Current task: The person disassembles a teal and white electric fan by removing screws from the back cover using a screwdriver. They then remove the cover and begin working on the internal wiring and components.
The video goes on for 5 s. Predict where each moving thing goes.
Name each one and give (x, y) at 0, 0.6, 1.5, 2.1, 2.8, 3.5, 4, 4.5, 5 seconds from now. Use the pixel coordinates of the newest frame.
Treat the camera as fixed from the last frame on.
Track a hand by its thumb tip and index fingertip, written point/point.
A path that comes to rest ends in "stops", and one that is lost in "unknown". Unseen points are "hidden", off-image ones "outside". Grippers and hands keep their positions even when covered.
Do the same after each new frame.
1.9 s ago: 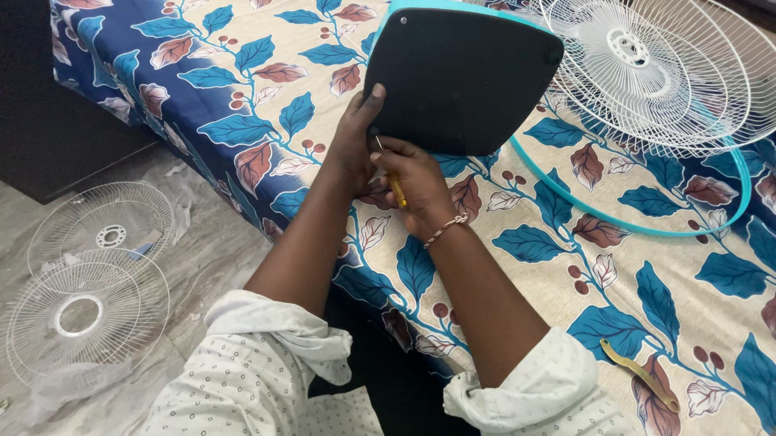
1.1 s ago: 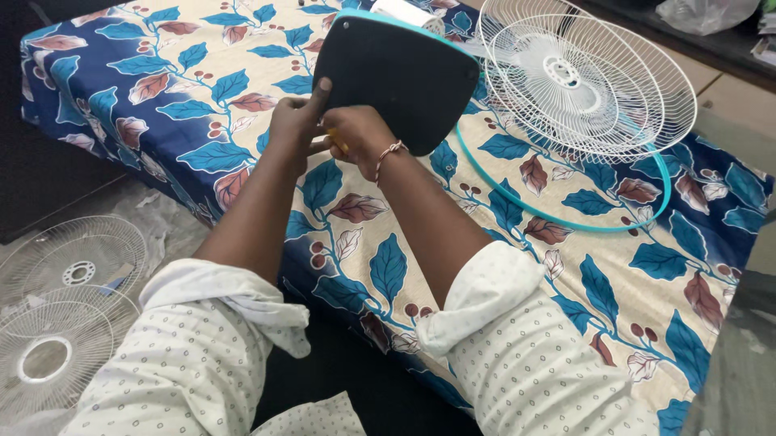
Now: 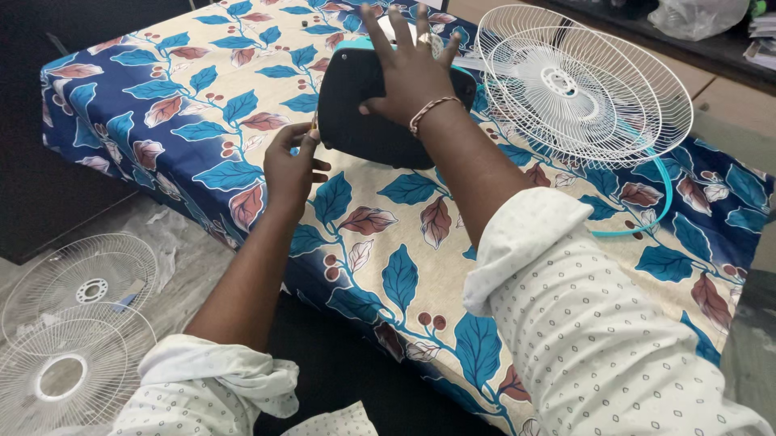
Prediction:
yellow-handled screwdriver: (313, 126) (310, 150) (314, 158) (319, 168) (320, 164) (319, 168) (315, 154) (326, 139) (333, 147)
small silver screw: (355, 165) (355, 165) (355, 165) (331, 146) (330, 146) (331, 146) (333, 146) (337, 145) (346, 148)
left hand: (315, 130)/(314, 126) (320, 158)/(309, 133) (319, 161)/(309, 154) (324, 171)/(319, 164) (322, 169)/(318, 165) (322, 169)/(317, 163) (323, 168)/(303, 162) (335, 144)/(319, 145) (345, 146)/(312, 142)
right hand: (362, 104)/outside (376, 112)/(366, 41) (369, 113)/(358, 44) stops

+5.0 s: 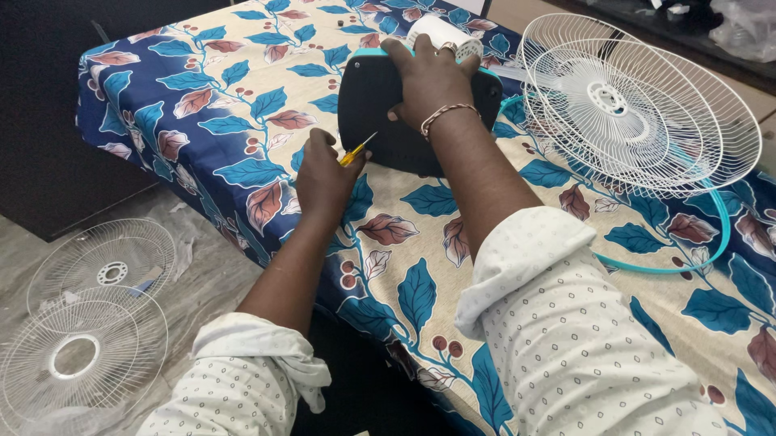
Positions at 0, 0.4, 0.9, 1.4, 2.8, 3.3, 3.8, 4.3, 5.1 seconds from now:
teal and white fan body with black base cover: (417, 114) (418, 115) (418, 114) (418, 117) (435, 112) stops
yellow-handled screwdriver: (353, 154) (349, 147) (351, 149) (351, 150) (394, 156) (453, 174) (459, 172) (459, 175) (500, 189)
small silver screw: (366, 155) hidden hidden hidden hidden (465, 183) (491, 182) hidden hidden
left hand: (365, 154)/(331, 147) (354, 150)/(340, 154) (355, 157)/(341, 143) (354, 156)/(343, 152) (396, 167)/(388, 155) (459, 186)/(456, 175) (470, 181)/(467, 177) (465, 183)/(462, 180) (416, 91)/(381, 49)
right hand: (395, 118)/(386, 46) (394, 116)/(386, 42) (413, 116)/(374, 47) (408, 121)/(384, 31) (457, 163)/(442, 118) (468, 200)/(468, 173) (491, 182)/(495, 180) (505, 181)/(505, 179) (520, 178)/(511, 177)

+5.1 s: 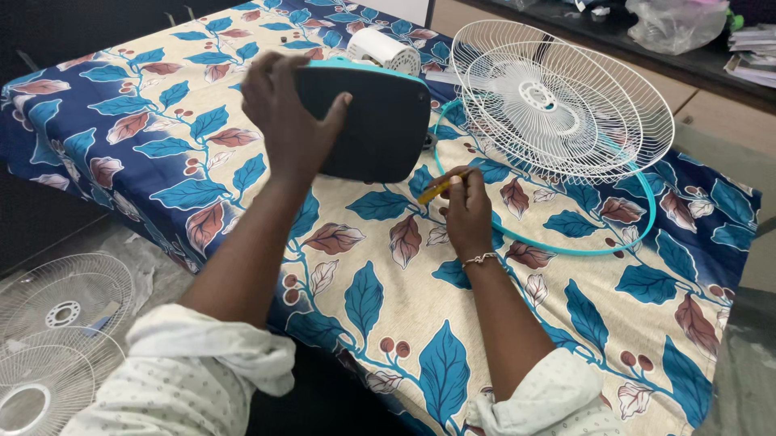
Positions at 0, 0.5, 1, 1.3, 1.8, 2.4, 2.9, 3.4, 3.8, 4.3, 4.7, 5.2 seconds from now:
yellow-handled screwdriver: (439, 188) (414, 161) (301, 114) (294, 111) (295, 113) (295, 105) (295, 98) (304, 119) (295, 110) (295, 99) (296, 123) (304, 113)
small silver screw: (285, 80) (285, 80) (285, 80) (285, 80) (284, 91) (286, 89) (289, 93) (284, 91) (287, 92) stops
left hand: (344, 98)/(301, 59) (326, 106)/(293, 61) (322, 111)/(297, 73) (314, 111)/(300, 76) (327, 111)/(301, 74) (306, 102)/(301, 73) (309, 96)/(306, 74) (319, 109)/(300, 75) (310, 100)/(301, 75) (312, 96)/(303, 65) (303, 103)/(299, 69) (297, 115)/(298, 74)
right hand: (455, 176)/(449, 175) (397, 162)/(405, 153) (297, 119)/(293, 114) (298, 120)/(292, 114) (302, 119)/(293, 115) (300, 112)/(296, 110) (300, 118)/(307, 117) (307, 112)/(293, 119) (287, 105)/(289, 103) (299, 123)/(304, 125) (291, 115)/(286, 121) (308, 109)/(291, 108)

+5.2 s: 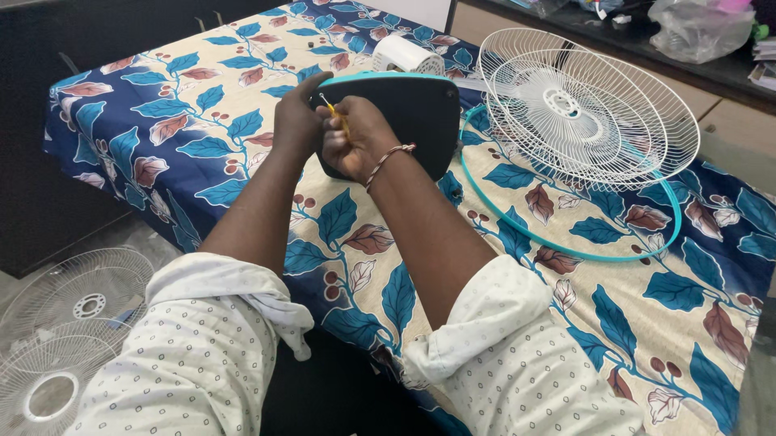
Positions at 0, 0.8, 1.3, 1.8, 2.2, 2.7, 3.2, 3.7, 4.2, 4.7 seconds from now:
yellow-handled screwdriver: (333, 113) (328, 112) (333, 115) (330, 126) (329, 129) (336, 125) (335, 131) (374, 71) (374, 76) hidden
left hand: (324, 115)/(327, 75) (317, 109)/(329, 74) (326, 108)/(329, 70) (316, 87)/(327, 71) (323, 103)/(329, 70) (332, 114)/(329, 73) (340, 113)/(328, 71) (345, 106)/(310, 74) (327, 94)/(315, 84) (331, 91)/(313, 92)
right hand: (337, 109)/(321, 108) (326, 104)/(314, 108) (334, 96)/(323, 103) (314, 97)/(313, 97) (323, 107)/(321, 107) (336, 112)/(323, 105) (324, 110)/(324, 109) (368, 80)/(377, 42) (369, 99)/(350, 70) (374, 105)/(352, 73)

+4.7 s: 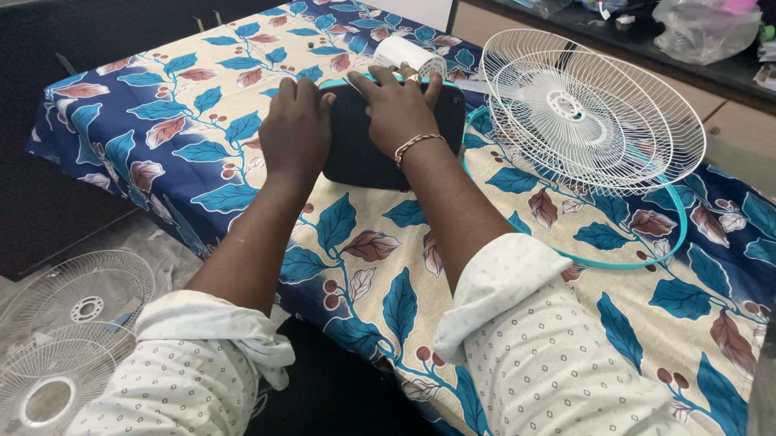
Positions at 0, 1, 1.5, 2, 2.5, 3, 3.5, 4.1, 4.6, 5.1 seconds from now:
teal and white fan body with black base cover: (390, 136) (389, 134) (389, 135) (383, 132) (380, 126) (380, 126) (380, 126) (380, 126) (373, 128) (370, 132)
yellow-handled screwdriver: hidden hidden hidden hidden (354, 139) (392, 155) (479, 170) (486, 163) (490, 156) (443, 128)
left hand: (330, 97)/(313, 98) (326, 98)/(312, 98) (322, 103)/(325, 114) (365, 162)/(370, 168) (365, 164)/(372, 170) (371, 162)/(376, 172) (376, 164)/(383, 170) (396, 130)/(393, 124) (433, 108)/(436, 71) (425, 110)/(432, 71)
right hand: (374, 110)/(352, 78) (378, 110)/(351, 78) (377, 111)/(352, 77) (379, 108)/(349, 68) (368, 159)/(357, 139) (378, 166)/(380, 156) (458, 172)/(460, 167) (481, 165)/(485, 152) (481, 162)/(494, 135) (447, 138)/(444, 112)

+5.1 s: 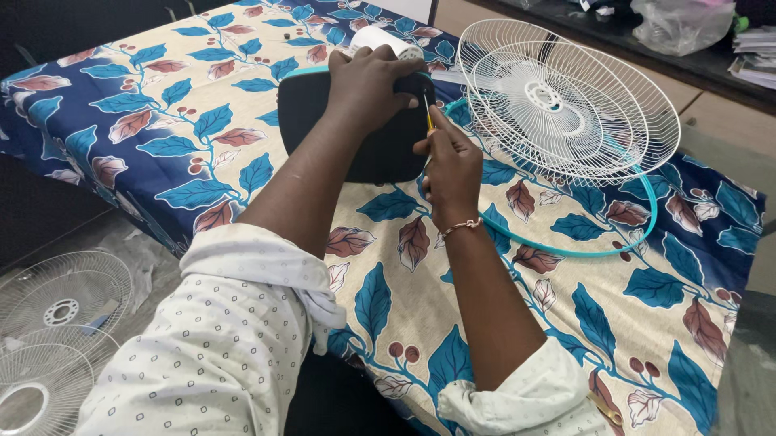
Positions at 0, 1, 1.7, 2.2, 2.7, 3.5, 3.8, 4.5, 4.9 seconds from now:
yellow-handled screwdriver: (430, 121) (434, 129) (427, 105) (430, 99) (438, 115) (428, 110) (443, 121) (437, 128) (428, 122)
right hand: (435, 131)/(431, 105) (435, 116)/(429, 115) (420, 114)/(411, 111) (413, 126)/(421, 124) (443, 100)/(420, 99) (434, 91)/(427, 93) (441, 92)/(430, 96) (448, 111)/(428, 108) (432, 101)/(426, 101)

